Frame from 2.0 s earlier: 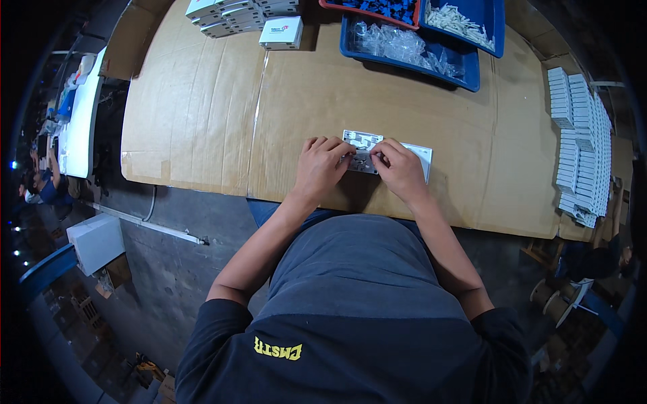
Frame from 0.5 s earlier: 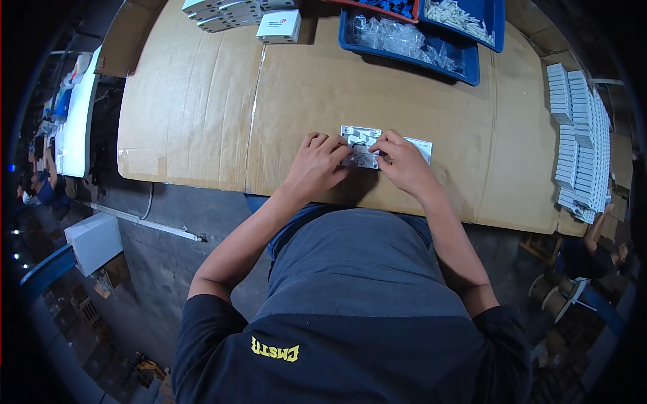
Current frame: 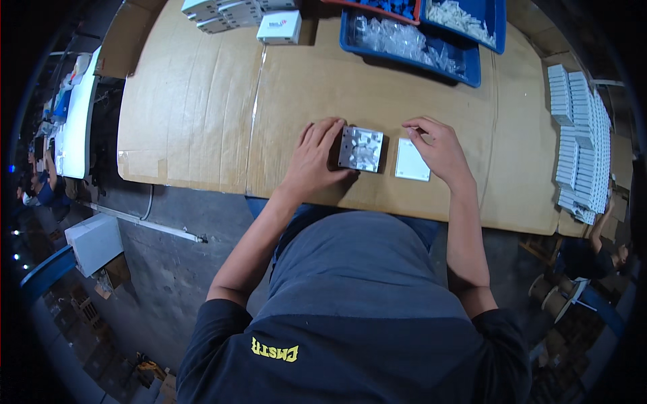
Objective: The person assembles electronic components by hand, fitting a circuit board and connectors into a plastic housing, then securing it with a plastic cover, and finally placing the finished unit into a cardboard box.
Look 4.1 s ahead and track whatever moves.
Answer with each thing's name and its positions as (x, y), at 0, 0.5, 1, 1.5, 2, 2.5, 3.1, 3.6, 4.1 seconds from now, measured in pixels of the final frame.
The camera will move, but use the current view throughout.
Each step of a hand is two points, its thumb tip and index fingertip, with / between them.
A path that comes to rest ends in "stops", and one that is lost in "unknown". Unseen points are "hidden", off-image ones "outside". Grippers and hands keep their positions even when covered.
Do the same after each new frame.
small blue connector: hidden hidden hidden outside (472, 21) (431, 65) (380, 116) (359, 131) (353, 132)
right hand: (413, 132)/(409, 127) (423, 9)/(422, 1) outside outside (487, 32)/(480, 20) (438, 77)/(431, 47) (377, 129)/(378, 107) (360, 142)/(363, 122) (355, 142)/(356, 126)

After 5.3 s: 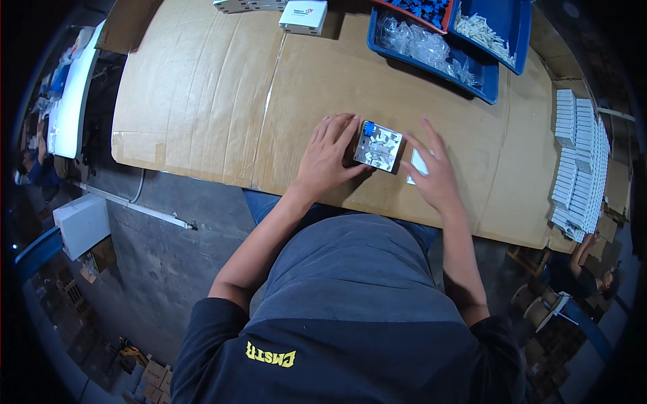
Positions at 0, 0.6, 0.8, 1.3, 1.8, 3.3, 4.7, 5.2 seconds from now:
white plastic housing base: (378, 146) (373, 139) (375, 139) (371, 132) (367, 141) (382, 162) (392, 151) (389, 154)
white square plastic cover: (418, 167) (425, 167) (428, 153) (431, 147) (457, 144) (445, 134) (403, 129) (392, 134)
small blue connector: (368, 128) (368, 120) (371, 119) (371, 113) (389, 145) (396, 184) (409, 169) (406, 169)
left hand: (367, 165)/(360, 121) (371, 168)/(350, 120) (374, 168)/(350, 117) (370, 163)/(349, 112) (340, 129)/(357, 107) (385, 151)/(396, 142) (370, 122)/(411, 130) (374, 126)/(404, 134)
right hand: (405, 167)/(408, 136) (425, 186)/(427, 163) (435, 163)/(435, 156) (424, 152)/(442, 130) (472, 145)/(454, 114) (476, 118)/(423, 97) (401, 126)/(383, 123) (391, 131)/(377, 131)

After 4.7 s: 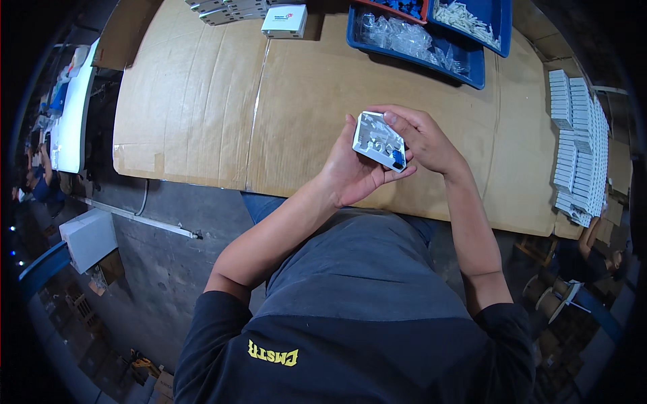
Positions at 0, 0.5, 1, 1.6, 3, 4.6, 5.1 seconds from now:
white plastic housing base: (379, 142) (377, 147) (382, 147) (379, 144) (378, 148) (373, 150) (360, 146)
white square plastic cover: (384, 118) (375, 125) (378, 123) (377, 120) (371, 127) (362, 131) (364, 138)
left hand: (355, 115)/(396, 120) (361, 120)/(391, 125) (362, 122)/(396, 126) (360, 121)/(393, 123) (361, 125)/(390, 125) (351, 122)/(386, 123) (345, 120)/(378, 121)
right hand: (384, 116)/(368, 116) (375, 122)/(363, 124) (386, 122)/(369, 125) (390, 120)/(370, 117) (381, 123)/(364, 123) (368, 127)/(357, 123) (367, 147)/(359, 119)

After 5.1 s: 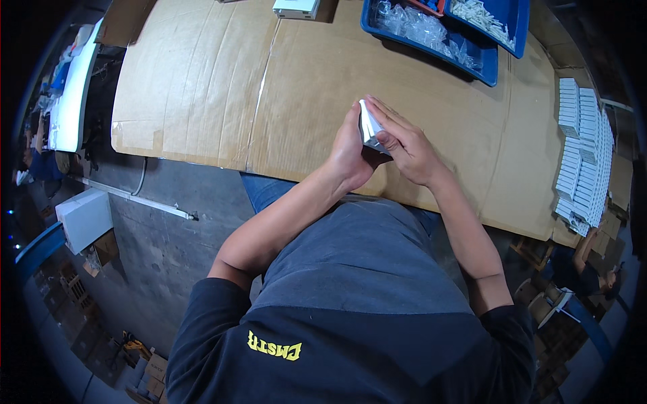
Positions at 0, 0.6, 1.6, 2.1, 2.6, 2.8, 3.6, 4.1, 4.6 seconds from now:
white plastic housing base: (368, 131) (392, 116) (408, 115) (403, 133) (403, 135) (403, 136) (401, 127) (391, 134) (403, 131)
white square plastic cover: (373, 123) (391, 131) (403, 131) (400, 146) (400, 148) (400, 150) (399, 140) (391, 143) (400, 145)
small blue connector: hidden hidden (390, 109) (375, 132) (376, 134) (377, 135) (382, 129) stops
left hand: (354, 104)/(388, 107) (385, 127)/(393, 122) (388, 137)/(386, 100) (388, 152)/(389, 118) (388, 156)/(390, 124) (387, 155)/(390, 126) (380, 150)/(383, 118) (383, 147)/(388, 124) (385, 152)/(382, 121)
right hand: (377, 132)/(369, 104) (383, 146)/(396, 111) (407, 142)/(412, 108) (402, 166)/(413, 126) (403, 160)/(414, 128) (402, 163)/(413, 127) (404, 150)/(412, 117) (394, 144)/(398, 122) (403, 163)/(413, 124)

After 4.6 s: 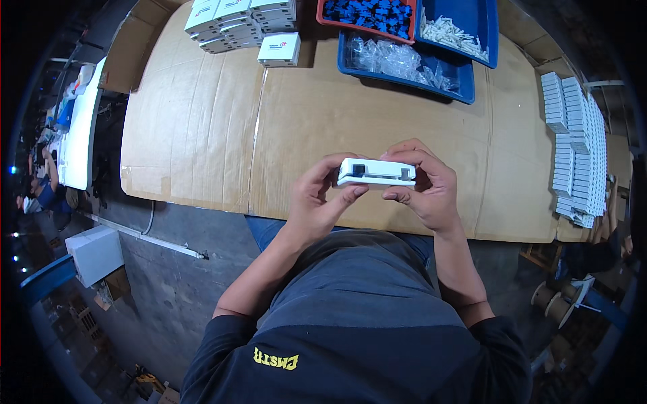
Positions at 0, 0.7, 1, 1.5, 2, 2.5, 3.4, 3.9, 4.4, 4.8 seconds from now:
white plastic housing base: (378, 169) (371, 177) (371, 176) (372, 175) (370, 175) (366, 169) (373, 160) (377, 160) (390, 142) (421, 145)
white square plastic cover: (376, 182) (370, 190) (371, 189) (372, 187) (369, 187) (367, 178) (378, 179) (388, 163) (396, 145) (429, 150)
small blue connector: (359, 170) (346, 177) (346, 178) (349, 176) (348, 178) (377, 166) hidden hidden (399, 127) (425, 130)
left hand: (364, 190)/(358, 162) (367, 197)/(363, 167) (366, 196)/(363, 168) (367, 196)/(365, 166) (365, 194)/(363, 169) (362, 191)/(362, 158) (367, 179)/(360, 156) (363, 169)/(387, 178) (387, 172)/(378, 143) (378, 179)/(379, 163)
right hand: (380, 198)/(385, 161) (376, 201)/(382, 171) (374, 201)/(381, 169) (379, 198)/(382, 167) (376, 199)/(381, 171) (379, 183)/(384, 150) (388, 164)/(388, 150) (403, 138)/(387, 132) (380, 174)/(414, 114) (417, 174)/(444, 127)

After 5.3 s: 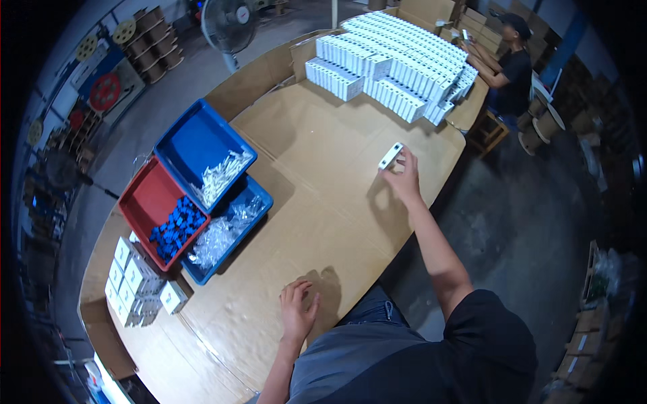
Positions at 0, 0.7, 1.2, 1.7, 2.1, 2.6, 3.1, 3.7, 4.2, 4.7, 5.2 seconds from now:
white plastic housing base: (390, 156) (422, 121) (423, 119) hidden hidden hidden hidden hidden hidden hidden hidden
white square plastic cover: (394, 160) (425, 123) (425, 122) hidden hidden hidden hidden hidden hidden hidden hidden
white plastic box with logo: (136, 234) (136, 234) (136, 234) (136, 234) (136, 234) (136, 234) hidden hidden hidden (88, 235) (122, 268)
left hand: (316, 296)/(309, 285) (332, 292)/(321, 278) (333, 291)/(323, 277) (332, 284)/(320, 273) (326, 281)/(318, 275) (257, 315)/(255, 310) (249, 335)/(237, 331) (249, 337)/(235, 333) (252, 334)/(239, 331) (252, 333)/(242, 331) (243, 328)/(237, 327)
right hand: (379, 172)/(399, 146) (414, 121)/(432, 116) (414, 124)/(425, 119) (419, 136)/(429, 130) (325, 233)/(321, 230) (267, 239)/(268, 238) (114, 226)/(116, 228) (138, 238)/(138, 234) (140, 229)/(137, 225) (101, 210)/(94, 207) (160, 243)/(135, 216)

